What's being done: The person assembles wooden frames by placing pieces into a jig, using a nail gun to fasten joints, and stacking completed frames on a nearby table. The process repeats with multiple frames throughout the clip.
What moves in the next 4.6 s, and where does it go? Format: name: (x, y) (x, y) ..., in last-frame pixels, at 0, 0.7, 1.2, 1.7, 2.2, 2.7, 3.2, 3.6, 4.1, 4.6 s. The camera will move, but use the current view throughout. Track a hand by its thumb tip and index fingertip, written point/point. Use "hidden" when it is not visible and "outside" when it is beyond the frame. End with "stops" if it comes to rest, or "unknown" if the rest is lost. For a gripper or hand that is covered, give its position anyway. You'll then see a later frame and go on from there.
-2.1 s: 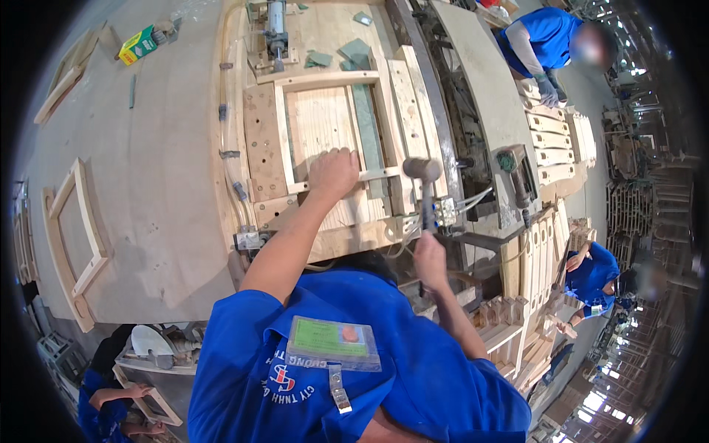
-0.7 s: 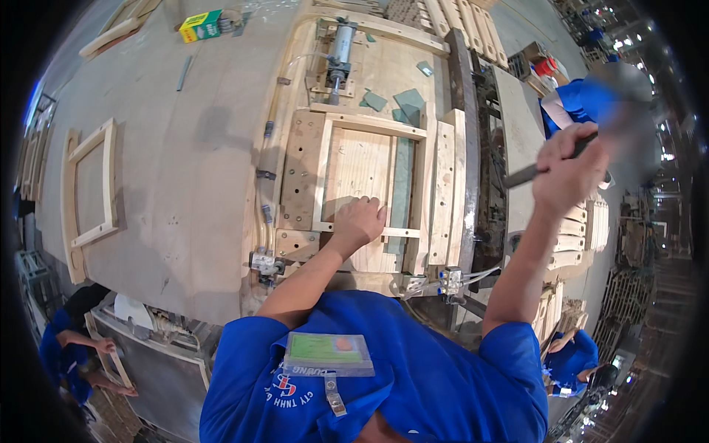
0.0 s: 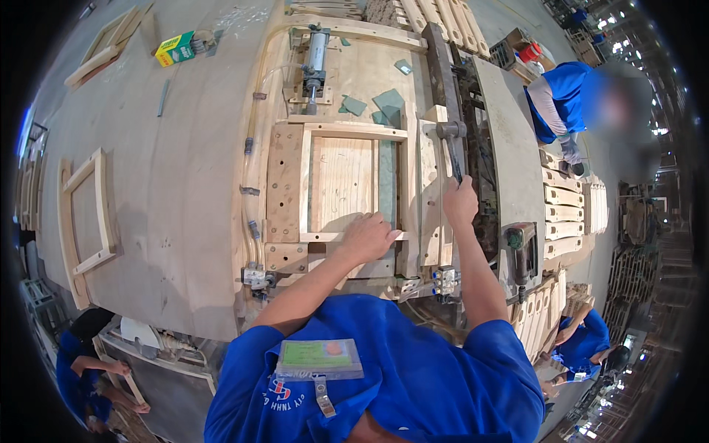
pneumatic nail gun: (521, 248) (521, 244) (447, 258) (435, 255) (439, 167) (428, 138) (405, 124) (330, 120) (343, 132) (337, 226)
left hand: (396, 230)/(383, 232) (392, 227)/(385, 226) (429, 275)/(425, 282) (419, 270)/(412, 279) (425, 193)/(415, 205) (420, 167)/(410, 177) (405, 155)/(399, 162) (354, 132)/(357, 138) (364, 151)/(367, 157) (362, 237)/(371, 238)
right hand: (454, 177)/(460, 179) (521, 247)/(531, 236) (439, 263)/(438, 267) (422, 260)/(420, 263) (430, 172)/(430, 173) (419, 143)/(422, 146) (398, 141)/(404, 141) (338, 136)/(341, 120) (348, 150)/(351, 136) (354, 245)/(334, 222)

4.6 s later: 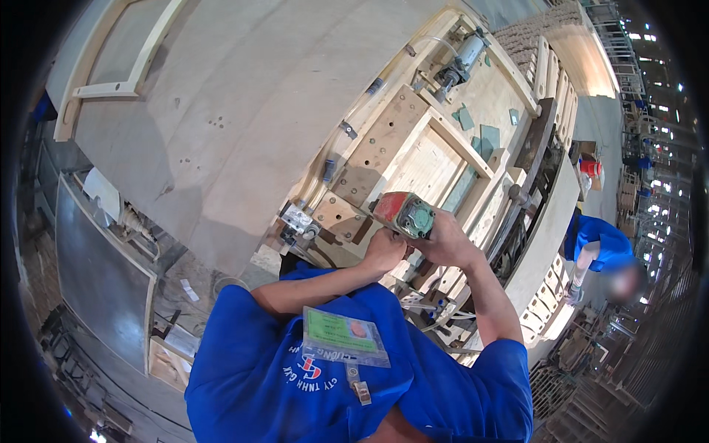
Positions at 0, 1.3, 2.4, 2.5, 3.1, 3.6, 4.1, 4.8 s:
pneumatic nail gun: (405, 218) (505, 324) hidden hidden hidden hidden hidden hidden
wooden frame with curved rail: (432, 177) (446, 197) (512, 243) (546, 252) (350, 93) outside outside (148, 9)
left hand: (404, 236)/(409, 241) (415, 252)/(419, 234) (497, 273)/(491, 236) (509, 278)/(502, 235) unknown
right hand: (412, 245)/(406, 213) (497, 322)/(514, 322) (527, 292)/(551, 287) (534, 288)/(564, 285) (507, 177)/(525, 124) outside outside (175, 26)/(205, 29)

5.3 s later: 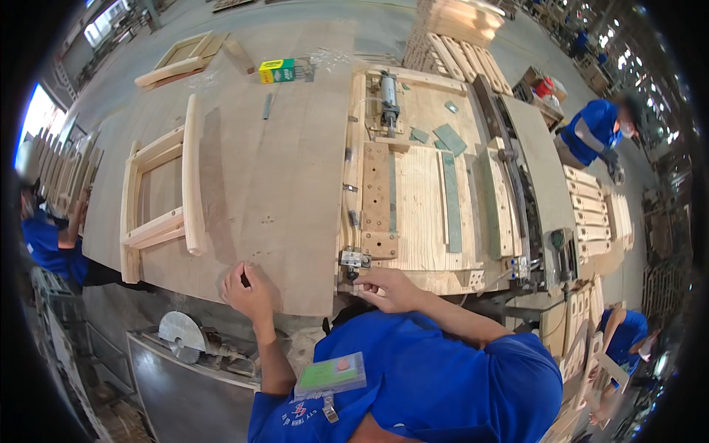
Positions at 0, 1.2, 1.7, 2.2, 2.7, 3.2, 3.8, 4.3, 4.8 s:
wooden frame with curved rail: hidden hidden (561, 400) (530, 412) (568, 408) (485, 192) (434, 187) stops
left hand: (246, 265)/(242, 263) (328, 271)/(321, 268) (346, 237)/(342, 234) (512, 248)/(514, 246) (505, 269)/(504, 264) (478, 257)/(483, 234) (438, 241)/(432, 233) (434, 241)/(430, 234) (389, 231)/(394, 220)
right hand: (364, 285)/(363, 276) (357, 267)/(355, 261) (424, 282)/(420, 267) (556, 403)/(562, 393) (597, 400)/(608, 386) (516, 193)/(527, 192) (460, 187)/(472, 184) (460, 198)/(471, 183) (434, 239)/(433, 229)

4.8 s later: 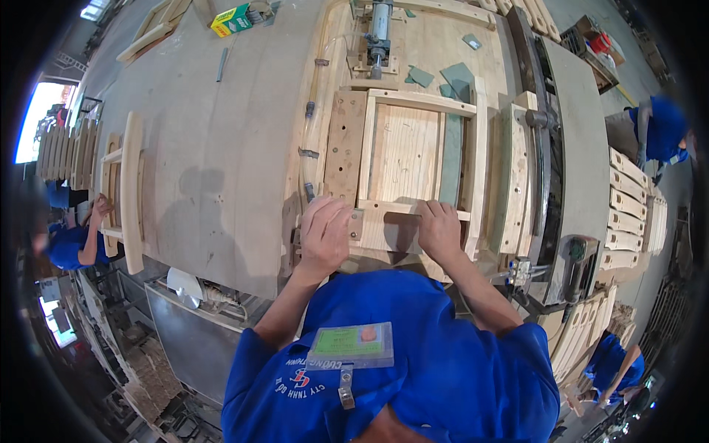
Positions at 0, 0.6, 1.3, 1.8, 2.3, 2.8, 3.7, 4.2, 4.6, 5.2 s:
metal-headed mallet: (542, 146) (542, 146) (542, 146) (523, 144) (635, 274) (533, 239) (538, 135) (519, 143) stops
pneumatic nail gun: (579, 266) (579, 266) (579, 266) (579, 266) (579, 266) (579, 266) (579, 266) (575, 254) (589, 262) (499, 251)
left hand: (343, 220)/(347, 209) (426, 209)/(427, 204) (425, 195)/(418, 194) (427, 192)/(419, 189) (425, 187)/(416, 189) (431, 190)/(420, 193) (460, 204)/(444, 210) (438, 207)/(427, 206) (462, 247)/(458, 241) (478, 258)/(462, 267)
right hand: (420, 219)/(420, 206) (524, 254)/(536, 242) (542, 268)/(553, 262) (516, 170)/(527, 165) (656, 264)/(638, 247) (512, 279)/(494, 290) (527, 154)/(535, 163) (579, 246)/(596, 237) (581, 268)/(590, 262) (484, 255)/(484, 257)

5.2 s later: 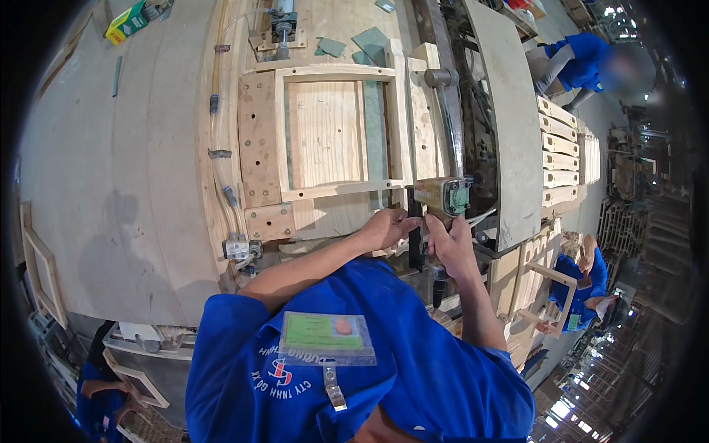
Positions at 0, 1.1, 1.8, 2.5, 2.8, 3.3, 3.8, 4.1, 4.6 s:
pneumatic nail gun: (441, 208) (426, 73) (350, 60) (299, 60) (315, 63) (313, 176) (318, 183) (475, 181) (525, 189)
left hand: (421, 220)/(406, 232) (413, 106)/(406, 114) (369, 83)/(366, 89) (335, 72)/(336, 78) (345, 85)/(349, 88) (348, 182)/(363, 183) (358, 199)/(360, 193) (251, 228)/(254, 217) (352, 200)/(339, 188)
right hand: (430, 217)/(429, 218) (419, 80)/(420, 85) (364, 80)/(368, 68) (319, 73)/(322, 62) (332, 80)/(331, 67) (334, 192)/(323, 176) (344, 200)/(330, 176) (479, 190)/(476, 190) (525, 181)/(538, 172)

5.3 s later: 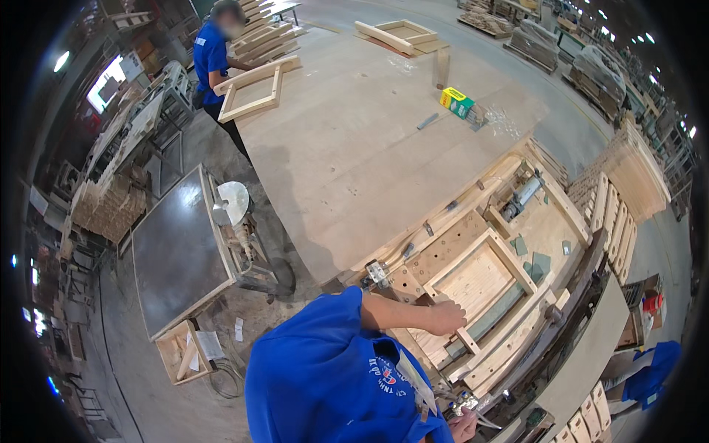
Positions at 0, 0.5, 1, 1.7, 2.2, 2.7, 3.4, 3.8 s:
wooden frame with curved rail: (482, 288) (483, 290) (480, 291) (516, 284) (511, 179) (381, 168) (349, 160) (337, 132)
left hand: (452, 335)/(457, 324) (453, 337)/(458, 327) (449, 333)/(454, 323) (489, 339)/(493, 327) (493, 169)/(492, 157) (331, 111)/(336, 111) (358, 204)/(353, 194) (332, 154)/(328, 152)
right hand: (468, 413)/(465, 409) (513, 409)/(519, 407) (479, 382)/(488, 378) (541, 322)/(561, 317) (585, 251)/(612, 223) (489, 194)/(492, 177) (406, 181)/(417, 177) (394, 193)/(410, 171)

